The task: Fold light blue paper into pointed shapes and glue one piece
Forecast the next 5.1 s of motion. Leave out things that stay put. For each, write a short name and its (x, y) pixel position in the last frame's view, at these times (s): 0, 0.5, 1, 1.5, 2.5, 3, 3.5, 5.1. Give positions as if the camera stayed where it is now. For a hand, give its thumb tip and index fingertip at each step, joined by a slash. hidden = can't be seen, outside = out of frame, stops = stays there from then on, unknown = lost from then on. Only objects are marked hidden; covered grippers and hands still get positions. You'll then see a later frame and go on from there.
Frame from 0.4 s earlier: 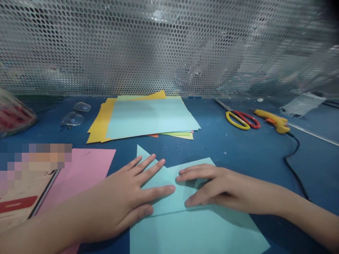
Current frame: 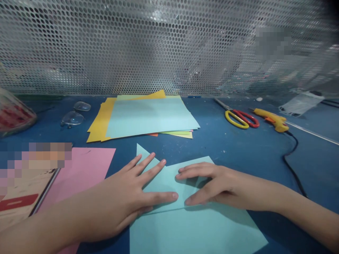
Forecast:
light blue paper folded into a triangle: (160, 186) (160, 186) (159, 189) (157, 190) (156, 192) (157, 194) (157, 194) (161, 189)
left hand: (146, 200)/(177, 199) (146, 203)/(176, 206) (160, 206)/(170, 172) (157, 198)/(173, 180) (161, 211)/(172, 179) (155, 213)/(172, 183) (151, 209)/(171, 182) (130, 226)/(132, 238)
right hand: (201, 197)/(187, 206) (205, 193)/(186, 210) (197, 201)/(170, 207) (195, 206)/(168, 216) (184, 233)/(164, 210) (200, 201)/(167, 210) (196, 208)/(162, 212) (206, 205)/(198, 208)

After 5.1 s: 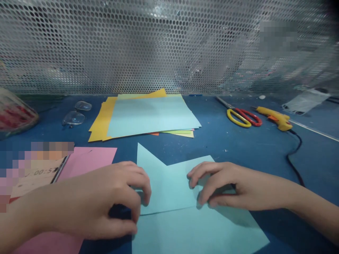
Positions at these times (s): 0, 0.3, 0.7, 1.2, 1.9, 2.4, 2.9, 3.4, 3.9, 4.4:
light blue paper folded into a triangle: (162, 188) (162, 188) (166, 191) (166, 203) (162, 206) (161, 206) (161, 205) (160, 200) (155, 201) (152, 203)
left hand: (132, 225)/(134, 236) (138, 204)/(141, 212) (146, 169)/(143, 185) (164, 206)/(165, 190) (143, 212)/(138, 200) (139, 190)/(139, 198) (139, 184)/(135, 197) (175, 247)/(187, 226) unknown
right hand: (207, 204)/(199, 207) (200, 204)/(191, 199) (209, 186)/(196, 187) (199, 184)/(185, 177) (173, 190)/(149, 180) (180, 189)/(159, 179) (221, 178)/(199, 172) (206, 181)/(185, 178) (176, 188)/(154, 186) (151, 197)/(131, 178)

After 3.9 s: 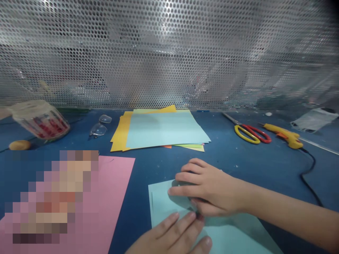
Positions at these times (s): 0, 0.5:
right hand: (193, 199)/(172, 195) (171, 205)/(152, 186)

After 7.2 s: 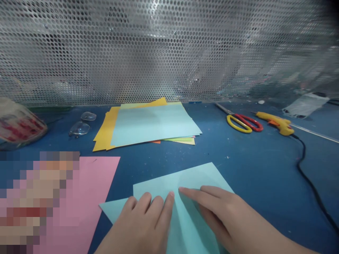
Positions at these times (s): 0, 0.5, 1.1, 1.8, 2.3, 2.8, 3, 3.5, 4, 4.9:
light blue paper folded into a triangle: (146, 215) (146, 214) (147, 221) (147, 222) (141, 199) (142, 199) (142, 198) (142, 197) (142, 198) (142, 191)
light blue paper strip: hidden hidden hidden hidden (191, 201) (191, 202) (191, 202) (191, 201) (191, 200) (191, 194)
right hand: (204, 202)/(178, 193) (202, 196)/(178, 191) (192, 190)/(175, 189) (196, 192)/(176, 191) (191, 193)/(175, 192) (191, 196)/(175, 195) (190, 199)/(175, 196) (192, 201)/(175, 199) (195, 197)/(175, 193) (193, 201)/(177, 196)

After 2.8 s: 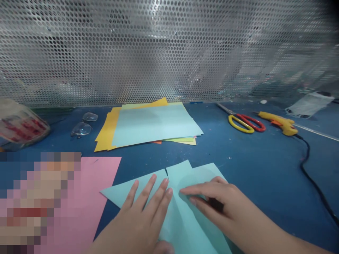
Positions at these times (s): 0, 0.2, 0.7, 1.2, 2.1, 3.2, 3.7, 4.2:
light blue paper folded into a triangle: (143, 199) (143, 198) (143, 198) (143, 198) (143, 191) (145, 186) (144, 183) (145, 181)
light blue paper strip: (192, 203) (192, 203) (192, 202) (192, 201) (192, 195) (192, 190) (194, 186) (194, 185)
left hand: (158, 236)/(171, 195) (159, 231)/(171, 193) (166, 242)/(174, 194) (169, 243)/(175, 201) (173, 227)/(178, 205) (161, 216)/(181, 210) (158, 216)/(184, 219) (166, 221)/(183, 216)
right hand: (192, 197)/(176, 195) (192, 199)/(176, 197) (193, 202)/(176, 199) (196, 197)/(176, 194) (194, 202)/(178, 197) (195, 209)/(178, 195) (195, 208)/(180, 195) (198, 211)/(180, 196)

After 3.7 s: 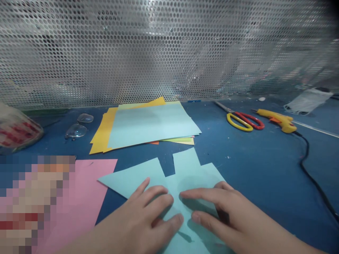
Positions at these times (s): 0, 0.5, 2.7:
light blue paper folded into a triangle: (140, 186) (141, 185) (146, 183)
left hand: (155, 221)/(182, 224) (163, 228)/(181, 221) (134, 190)/(139, 144)

